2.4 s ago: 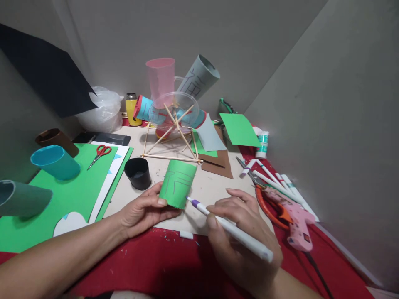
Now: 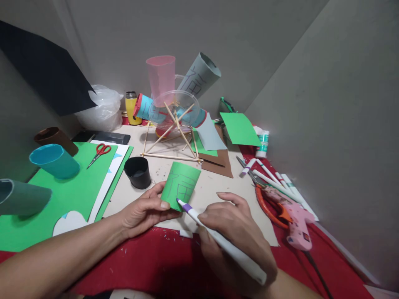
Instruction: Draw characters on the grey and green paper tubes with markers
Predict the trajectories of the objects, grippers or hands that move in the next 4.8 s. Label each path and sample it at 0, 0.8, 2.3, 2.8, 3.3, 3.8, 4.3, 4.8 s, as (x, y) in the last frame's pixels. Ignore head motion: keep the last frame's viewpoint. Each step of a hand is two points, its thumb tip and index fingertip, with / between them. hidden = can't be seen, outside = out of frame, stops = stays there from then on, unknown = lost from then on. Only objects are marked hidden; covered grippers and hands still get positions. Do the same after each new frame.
green paper tube: (181, 186) (177, 184) (207, 184) (204, 186) (205, 195) (200, 217) (202, 211) (211, 205)
white marker with purple band: (220, 239) (226, 236) (255, 182) (246, 183) (245, 192) (241, 207) (235, 192) (252, 191)
right hand: (205, 220)/(199, 228) (210, 219)/(205, 223) (235, 173)/(232, 163) (227, 176)/(226, 166) (226, 185)/(224, 177) (220, 199)/(220, 192) (215, 190)/(214, 181) (228, 184)/(227, 173)

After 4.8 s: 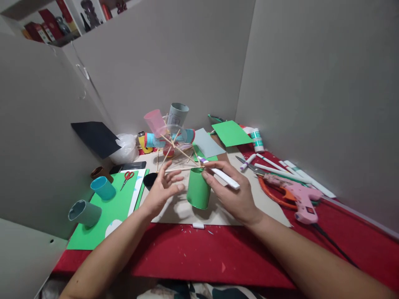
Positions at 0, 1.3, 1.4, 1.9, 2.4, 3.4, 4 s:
green paper tube: (199, 189) (193, 198) (193, 196) (180, 187) (185, 189) stops
white marker with purple band: (220, 174) (216, 185) (216, 182) (232, 177) (232, 177) (224, 200) (215, 195)
left hand: (183, 185)/(172, 162) (201, 222)/(184, 180) (198, 219)/(186, 182) (169, 201)/(186, 191) (180, 203)/(186, 186) (189, 202)/(176, 180) (190, 204)/(180, 182)
right hand: (205, 173)/(203, 166) (200, 186)/(199, 179) (204, 184)/(202, 174) (217, 177)/(217, 164) (217, 176)/(214, 164) (212, 196)/(207, 194) (207, 194)/(200, 189)

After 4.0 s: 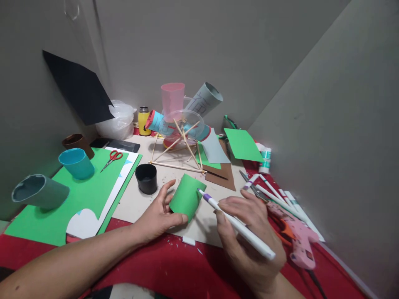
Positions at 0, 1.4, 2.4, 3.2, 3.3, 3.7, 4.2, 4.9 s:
white marker with purple band: (236, 224) (239, 227) (233, 225) (239, 223) (238, 224) (230, 232) (236, 235) (235, 227)
right hand: (219, 215)/(218, 210) (221, 215)/(219, 212) (217, 215)/(216, 215) (221, 212)/(222, 214) (220, 214)/(222, 215) (214, 219)/(212, 220) (217, 222)/(216, 222) (217, 218)/(218, 216)

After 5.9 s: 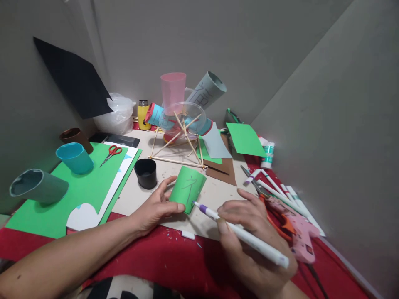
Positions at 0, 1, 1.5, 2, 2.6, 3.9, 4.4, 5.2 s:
green paper tube: (188, 190) (199, 201) (199, 199) (192, 190) stops
white marker with purple band: (241, 233) (244, 197) (245, 199) (276, 225) (243, 225) (247, 226) stops
left hand: (187, 208)/(180, 180) (187, 216)/(194, 196) (194, 228)/(192, 187) (191, 216)/(187, 183) (189, 215)/(183, 182) (188, 215)/(183, 183) (190, 214)/(185, 189) (189, 214)/(185, 189)
right hand: (219, 219)/(220, 224) (223, 190)/(223, 184) (223, 191)/(223, 185) (246, 209)/(246, 192) (225, 212)/(220, 206) (228, 212)/(223, 208) stops

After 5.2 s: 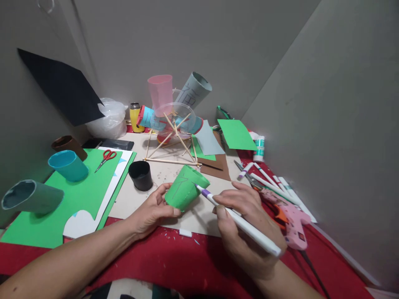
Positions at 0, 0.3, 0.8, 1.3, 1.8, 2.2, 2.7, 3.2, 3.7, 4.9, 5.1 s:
white marker with purple band: (238, 220) (240, 221) (241, 219) (235, 218) (237, 222) (226, 221) (229, 221) (230, 218) (226, 221) (225, 217) (231, 219)
right hand: (219, 207)/(214, 203) (220, 206)/(215, 204) (221, 205)/(216, 203) (217, 206)/(213, 203) (218, 209)/(216, 205) (211, 210)/(207, 208) (213, 209)/(209, 208) (214, 207)/(211, 207) (211, 210)/(206, 207) (211, 208)/(207, 206) (214, 207)/(211, 207)

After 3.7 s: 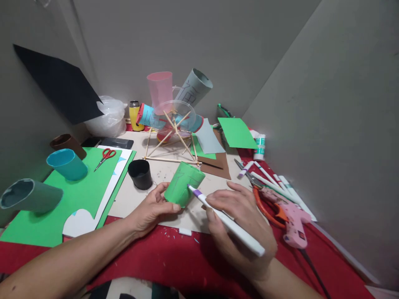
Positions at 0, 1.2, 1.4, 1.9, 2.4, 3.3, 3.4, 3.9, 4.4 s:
white marker with purple band: (226, 220) (225, 216) (232, 218) (220, 219) (219, 222) (218, 217) (216, 220) (218, 213) (222, 214)
right hand: (211, 209)/(206, 206) (211, 207)/(207, 205) (214, 206)/(211, 206) (207, 209)/(201, 205) (206, 212)/(200, 211) (206, 210)/(199, 207) (205, 211)/(197, 210) (206, 207)/(201, 203) (208, 206)/(203, 204)

